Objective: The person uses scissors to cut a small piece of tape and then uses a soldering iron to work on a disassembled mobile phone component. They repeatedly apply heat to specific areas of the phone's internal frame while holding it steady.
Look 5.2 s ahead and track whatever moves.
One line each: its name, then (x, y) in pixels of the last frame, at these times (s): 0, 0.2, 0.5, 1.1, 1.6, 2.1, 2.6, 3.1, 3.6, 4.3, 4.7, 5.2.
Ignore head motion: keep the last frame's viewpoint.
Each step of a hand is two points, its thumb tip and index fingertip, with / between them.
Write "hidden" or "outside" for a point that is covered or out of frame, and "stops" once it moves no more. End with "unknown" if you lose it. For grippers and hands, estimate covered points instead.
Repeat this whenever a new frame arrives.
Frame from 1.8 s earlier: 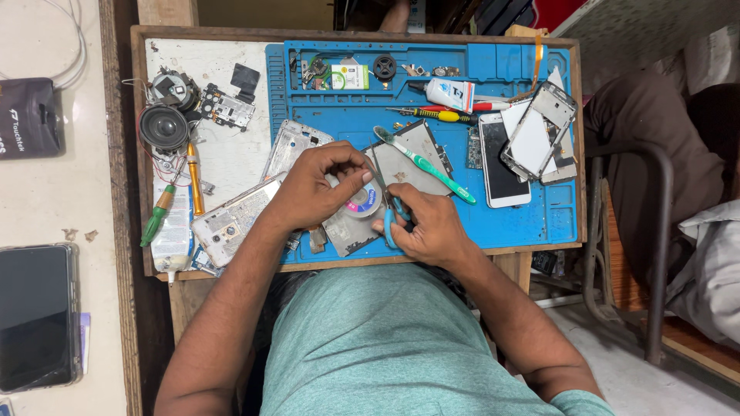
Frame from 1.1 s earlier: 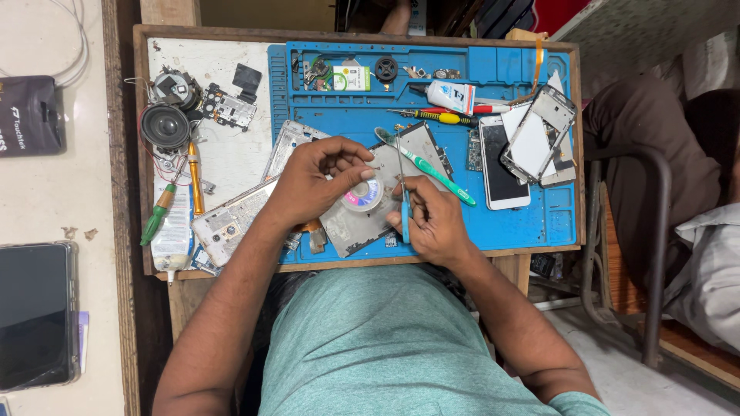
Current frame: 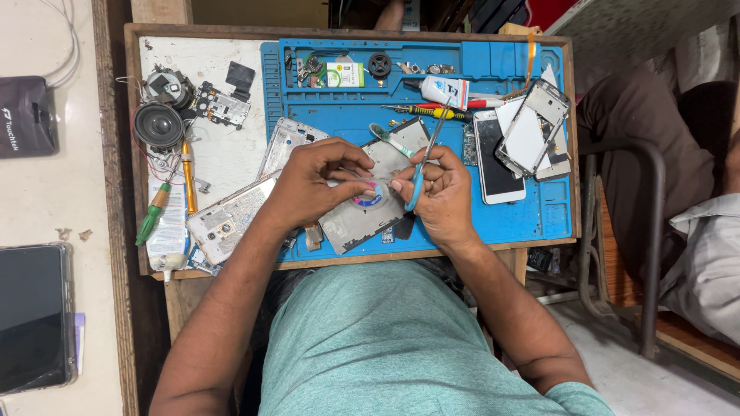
blue-handled scissors: (423, 162) (422, 165) (423, 166) (417, 169) (420, 170) (424, 170) (420, 174) (409, 182) (422, 173) (412, 182) (403, 185) (402, 186)
small spool with pink and blue label: (368, 191) (366, 189) (368, 194) (370, 206) (371, 197) (374, 197) (375, 197) (378, 202) (373, 201) stops
left hand: (371, 189)/(371, 165) (373, 188)/(374, 168) (377, 200)/(377, 178) (378, 237)/(369, 178) (375, 223)/(373, 181) (374, 221)/(377, 186) (372, 214)/(379, 183) (372, 212)/(377, 191) (371, 215)/(373, 191) (372, 216)/(371, 192) (371, 214)/(365, 189) (363, 200)/(363, 192)
right hand: (396, 183)/(413, 161) (398, 185)/(412, 163) (400, 186)/(415, 165) (397, 188)/(412, 169) (401, 192)/(414, 171) (404, 194)/(416, 172) (409, 199)/(418, 178) (401, 204)/(409, 183) (403, 192)/(418, 171) (403, 198)/(415, 177) (395, 203)/(406, 182) (394, 204)/(403, 183)

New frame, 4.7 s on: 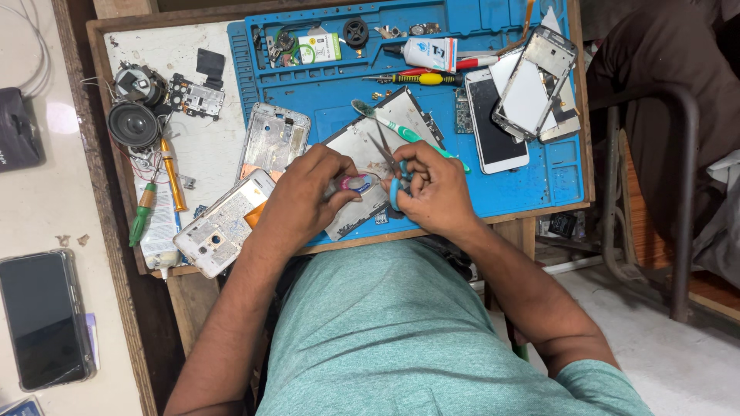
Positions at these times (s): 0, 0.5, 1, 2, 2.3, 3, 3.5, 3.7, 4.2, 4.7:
blue-handled scissors: (393, 165) (393, 167) (392, 167) (388, 176) (390, 168) (410, 166) (403, 156) (407, 157) (405, 150) (411, 150)
small spool with pink and blue label: (355, 184) (356, 185) (358, 186) (354, 183) (346, 179) (370, 173) (350, 170) (360, 171) (376, 178) (368, 179)
left hand: (360, 199)/(351, 173) (351, 185)/(349, 177) (350, 185)/(349, 187) (344, 183)/(342, 180) (341, 174)/(341, 157) (357, 175)/(360, 158) (340, 161)/(344, 147) (348, 166)/(354, 151) (369, 179)/(372, 167) (364, 176)/(365, 164)
right hand: (387, 185)/(396, 162) (386, 186)/(393, 163) (387, 188)/(394, 165) (387, 192)/(390, 168) (385, 191)/(389, 167) (390, 172)/(405, 149) (392, 176)/(403, 148) (391, 176)/(402, 147) (386, 166)/(398, 137) (384, 164)/(400, 138)

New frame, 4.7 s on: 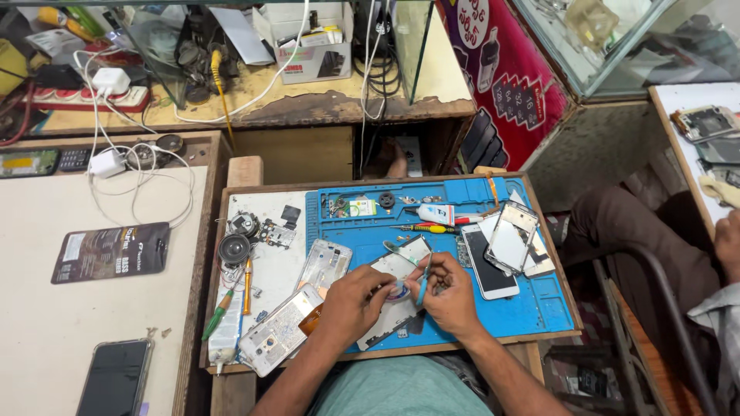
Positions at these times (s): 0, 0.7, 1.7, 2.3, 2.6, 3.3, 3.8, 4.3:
blue-handled scissors: (427, 275) (422, 273) (445, 261) (420, 299) (414, 297) (461, 262) (442, 254) (437, 259)
small spool with pink and blue label: (395, 290) (392, 289) (392, 290) (389, 296) (390, 297) (369, 294) (349, 297) (389, 325)
left hand: (393, 287)/(394, 279) (386, 291)/(386, 282) (389, 286)/(390, 268) (387, 290)/(391, 270) (386, 291)/(392, 272) (368, 278)/(364, 264) (353, 275)/(353, 272) (394, 305)/(395, 296)
right hand: (407, 285)/(418, 266) (405, 285)/(413, 266) (431, 274)/(429, 265) (406, 316)/(410, 300) (405, 322)/(411, 303) (461, 280)/(469, 280) (454, 275)/(457, 264) (402, 305)/(399, 294)

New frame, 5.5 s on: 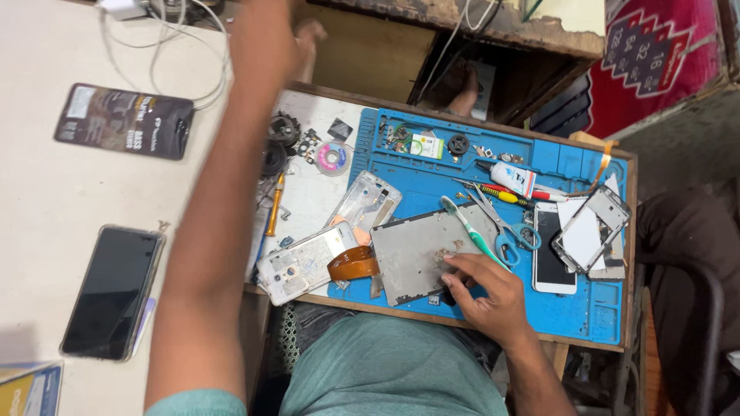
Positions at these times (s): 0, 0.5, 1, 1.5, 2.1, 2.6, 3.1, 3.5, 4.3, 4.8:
yellow soldering iron: hidden hidden hidden (558, 260) (579, 296) (462, 255) (536, 225) (546, 283) (529, 304) (526, 302)
right hand: (447, 278)/(449, 258) (452, 277)/(457, 257) (440, 281)/(443, 260) (517, 289)/(541, 267) (593, 344)/(592, 299) (484, 298)/(479, 251) (563, 259)/(553, 227) (549, 295)/(556, 283) (525, 307)/(541, 300) (525, 302)/(537, 304)

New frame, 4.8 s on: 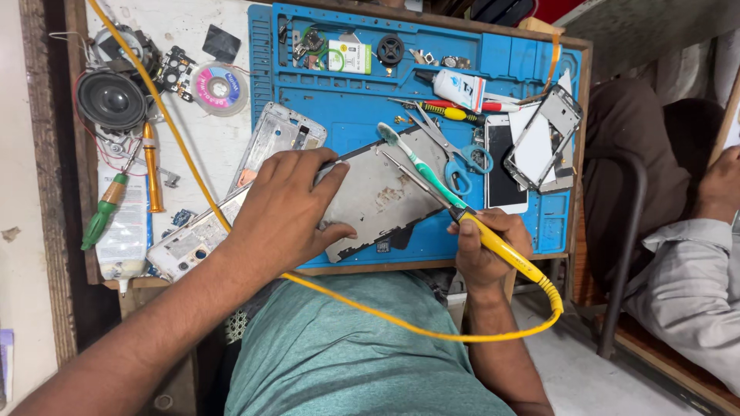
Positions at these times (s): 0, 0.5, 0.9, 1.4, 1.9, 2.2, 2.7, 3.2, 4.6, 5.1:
yellow soldering iron: (468, 220) (470, 208) (505, 218) (525, 196) (501, 182) (504, 181) (498, 189) (485, 209) (473, 192) (481, 189)
left hand: (347, 236)/(340, 167) (344, 241)/(342, 176) (359, 265)/(336, 173) (358, 260)/(340, 235) (400, 330)/(383, 309) (397, 316)/(399, 299) (380, 279)/(382, 262) (374, 269)/(374, 235) (358, 260)/(361, 243) (358, 258)/(362, 236)
right hand: (468, 222)/(480, 219) (472, 213)/(475, 200) (508, 236)/(522, 210) (551, 195)/(528, 198) (507, 186)/(507, 178) (525, 188)/(504, 182) (529, 190)/(503, 192) (494, 205)/(489, 211) (441, 173)/(461, 198) (454, 170)/(471, 198)

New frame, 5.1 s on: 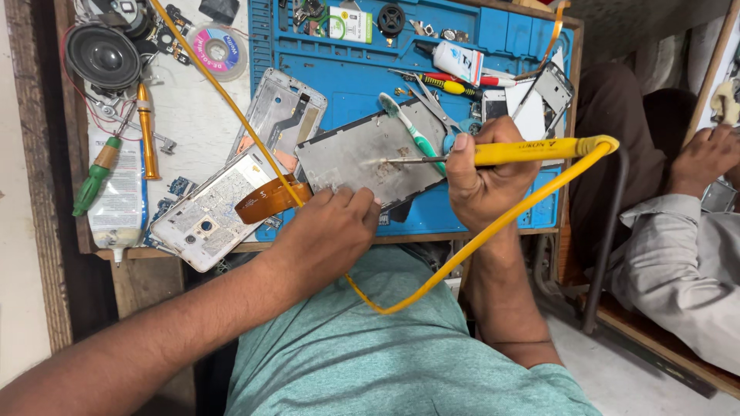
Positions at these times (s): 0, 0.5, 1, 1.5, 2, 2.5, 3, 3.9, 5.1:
yellow soldering iron: (486, 154) (498, 198) (468, 208) (454, 202) (454, 203) (451, 198) (455, 200) (480, 188) (502, 169)
left hand: (354, 229)/(358, 206) (351, 231)/(370, 200) (352, 229)/(373, 197) (364, 228)/(367, 156) (366, 227)/(359, 143) (366, 229)/(359, 143) (366, 228)/(361, 143) (361, 233)/(360, 146) (399, 273)/(379, 259)
right hand: (458, 133)/(474, 164) (494, 183)/(505, 181) (462, 204)/(472, 196) (444, 202)/(461, 195) (449, 204)/(459, 195) (447, 202)/(458, 189) (453, 203)/(463, 191) (488, 194)/(489, 178) (506, 179)/(514, 162)

